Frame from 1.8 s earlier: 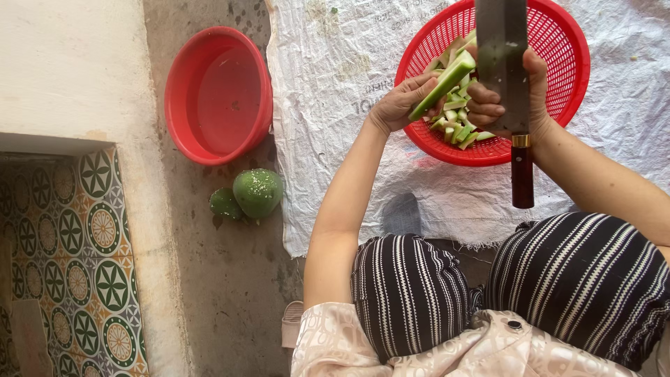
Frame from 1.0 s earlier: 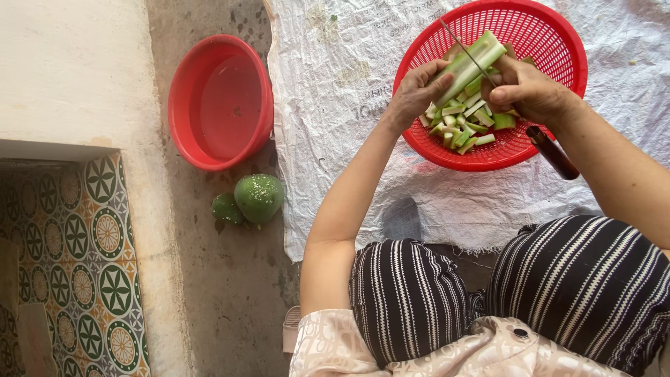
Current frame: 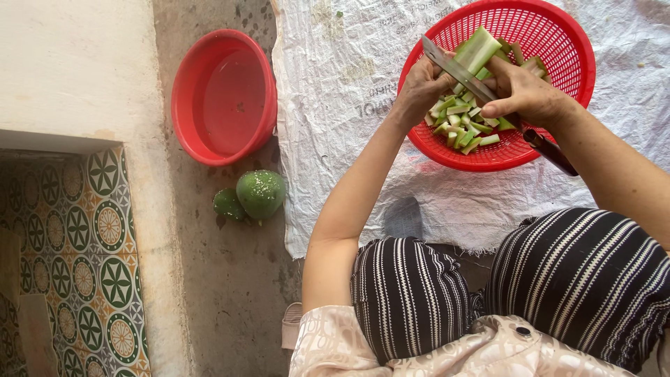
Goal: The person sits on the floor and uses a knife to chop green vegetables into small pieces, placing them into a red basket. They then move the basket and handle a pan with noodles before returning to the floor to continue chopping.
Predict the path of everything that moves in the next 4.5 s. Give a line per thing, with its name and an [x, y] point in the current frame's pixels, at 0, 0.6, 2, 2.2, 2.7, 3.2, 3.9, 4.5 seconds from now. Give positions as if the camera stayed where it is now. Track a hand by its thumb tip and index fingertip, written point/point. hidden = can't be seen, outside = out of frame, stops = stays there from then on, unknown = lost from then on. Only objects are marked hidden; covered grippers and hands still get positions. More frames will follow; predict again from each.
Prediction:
cleaver knife with wooden handle: [482, 90] [483, 90] [468, 85] [477, 69] outside outside [588, 32] [501, 57]
thick green vegetable stalk: [473, 57] [472, 66] [473, 48] [479, 47] [494, 45] outside outside [498, 20]
left hand: [459, 71]/[459, 59] [460, 77]/[466, 62] [455, 78]/[465, 57] [461, 82]/[475, 65] [482, 62]/[493, 34] [652, 7]/outside [567, 14]/outside [483, 46]/[472, 25]
right hand: [483, 117]/[469, 57] [486, 122]/[464, 65] [454, 129]/[486, 31] [459, 107]/[490, 42] [618, 58]/outside outside [574, 71]/outside [500, 96]/[516, 4]

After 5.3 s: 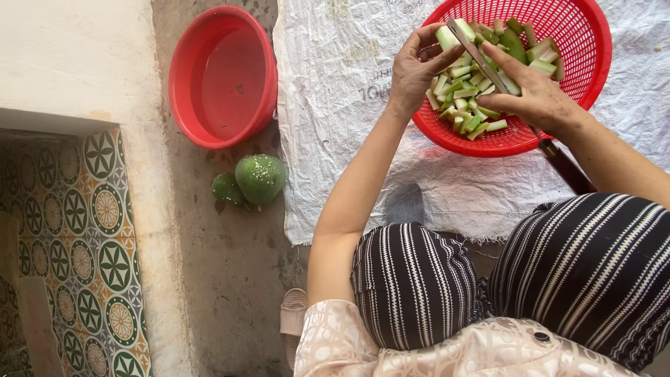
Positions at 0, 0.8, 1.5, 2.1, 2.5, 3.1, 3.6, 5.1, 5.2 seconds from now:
cleaver knife with wooden handle: [489, 71] [517, 59] [492, 74] [533, 72] [495, 72] [525, 64] [551, 69] [489, 65] [503, 59]
thick green vegetable stalk: [452, 37] [474, 48] [466, 36] [481, 57] [458, 32] hidden hidden hidden hidden
left hand: [456, 53]/[446, 29] [475, 68]/[470, 37] [463, 52]/[456, 32] [467, 67]/[479, 48] [463, 53]/[448, 32] [472, 59]/[464, 49] [507, 118]/[504, 114] [479, 60]/[483, 51] [492, 72]/[494, 57]
right hand: [483, 109]/[488, 45] [505, 70]/[490, 33] [484, 105]/[493, 44] [560, 45]/[502, 61] [486, 103]/[496, 44] [513, 65]/[507, 24] [534, 65]/[545, 51] [484, 100]/[507, 43] [499, 83]/[513, 47]

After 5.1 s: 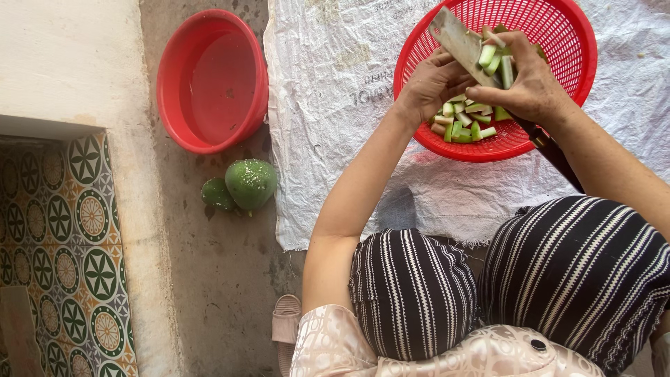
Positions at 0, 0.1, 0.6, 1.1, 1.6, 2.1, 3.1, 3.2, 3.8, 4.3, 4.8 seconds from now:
cleaver knife with wooden handle: [477, 65] [490, 60] [530, 79] [537, 81] [489, 64] [485, 52] [488, 57] [488, 55] [506, 48] [500, 62] [503, 36]
short green stalk piece: hidden hidden hidden [472, 48] [466, 25] [482, 43] [485, 35] [486, 43] [471, 29] [467, 15] [504, 1]
left hand: [467, 61]/[470, 52] [480, 72]/[482, 58] [458, 75]/[493, 49] [479, 69]/[470, 40] [461, 48]/[452, 20] [469, 65]/[471, 36] [471, 56]/[467, 35] [473, 61]/[474, 40] [468, 45]/[466, 21] [464, 33]/[457, 8] [475, 39]/[487, 13]
right hand: [473, 99]/[494, 43] [487, 83]/[500, 47] [510, 90]/[517, 46] [524, 66]/[536, 21] [482, 95]/[491, 20] [474, 71]/[484, 32] [476, 86]/[496, 14] [478, 75]/[492, 30] [497, 64]/[506, 18] [484, 80]/[502, 26] [490, 23]/outside

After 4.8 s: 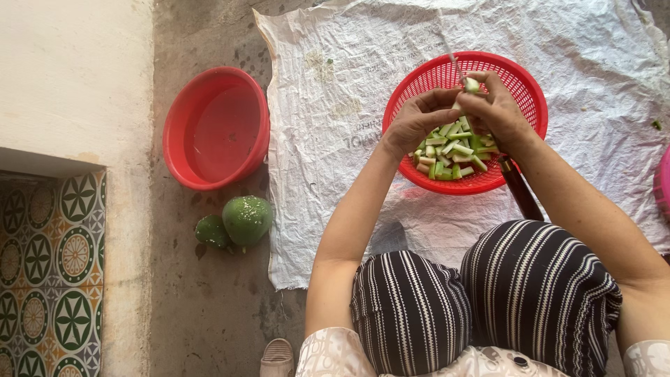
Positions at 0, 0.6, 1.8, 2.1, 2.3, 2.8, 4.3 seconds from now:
cleaver knife with wooden handle: [471, 110] [486, 136] [533, 137] [536, 131] [535, 132] [543, 120] [477, 125]
thick green vegetable stalk: [479, 150] [479, 150] [479, 150] [479, 150] [479, 150] [473, 118] [449, 112]
left hand: [450, 111]/[457, 92] [454, 103]/[449, 80] [470, 138]/[478, 137] [485, 135]/[495, 134] [474, 137]/[476, 135] [456, 126]/[458, 111] [427, 132]/[436, 124]
right hand: [460, 100]/[465, 79] [468, 142]/[476, 96] [534, 110]/[513, 116] [538, 109]/[519, 114] [536, 109]/[524, 118] [561, 94]/[521, 102] [471, 147]/[459, 101]

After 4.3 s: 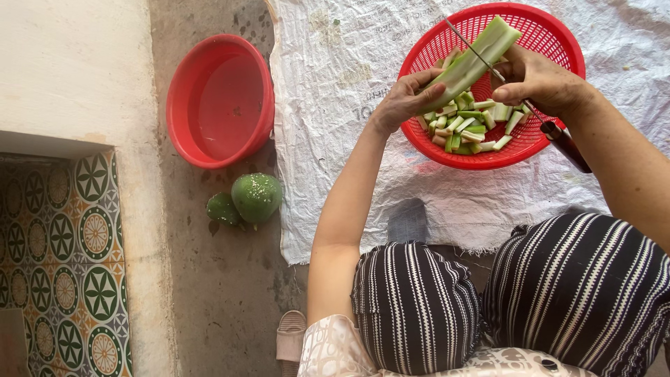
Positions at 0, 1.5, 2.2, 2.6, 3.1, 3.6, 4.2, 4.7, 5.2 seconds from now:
cleaver knife with wooden handle: [500, 78] [497, 92] [488, 107] [488, 97] [530, 99] [543, 101] [616, 88] [594, 67] [597, 66]
thick green vegetable stalk: [471, 63] [468, 81] [477, 65] [489, 66] [475, 74] [503, 52] [552, 37] [581, 16] [600, 11]
left hand: [442, 89]/[452, 79] [449, 79]/[457, 68] [464, 76]/[464, 58] [465, 77]/[468, 77] [465, 71]/[478, 52] [500, 64]/[505, 35] [554, 58]/[550, 26] [568, 39]/[563, 12] [579, 40]/[580, 9]
right hand: [492, 104]/[480, 49] [488, 99]/[493, 106] [477, 118]/[482, 63] [478, 120]/[479, 66] [549, 63]/[500, 92] [536, 69]/[529, 89] [618, 47]/[603, 46] [576, 89]/[611, 30] [571, 85]/[625, 8]

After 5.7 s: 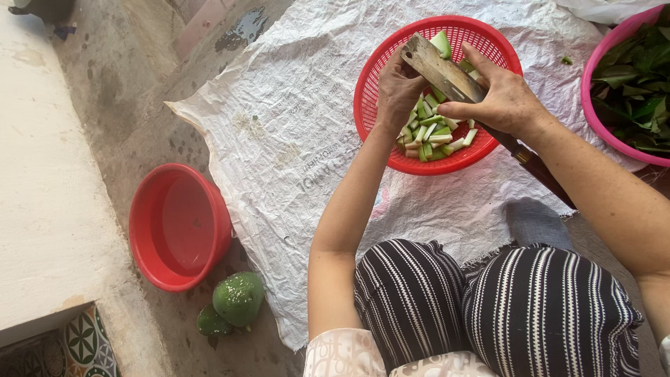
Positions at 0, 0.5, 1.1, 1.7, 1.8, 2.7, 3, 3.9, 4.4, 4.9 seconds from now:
cleaver knife with wooden handle: [461, 89] [499, 73] [466, 90] [480, 73] [485, 77] [446, 96] [447, 79] [431, 103] [425, 92] [478, 87]
thick green vegetable stalk: [440, 45] [459, 58] [439, 45] [452, 64] [444, 62] [423, 58] [448, 65] [406, 72] [421, 78] hidden
left hand: [438, 69]/[427, 49] [455, 76]/[454, 50] [439, 68]/[431, 41] [449, 79]/[448, 55] [446, 78]/[440, 51] [422, 79]/[409, 56] [437, 89]/[429, 68] [404, 88]/[395, 71] [412, 93]/[412, 77] [396, 115]/[368, 82]
right hand: [444, 115]/[470, 45] [489, 41]/[466, 58] [456, 109]/[467, 58] [466, 60]/[457, 56] [478, 68]/[460, 49] [436, 114]/[450, 59] [428, 84]/[435, 59] [415, 111]/[414, 66] [406, 104]/[422, 71] [472, 45]/[448, 71]

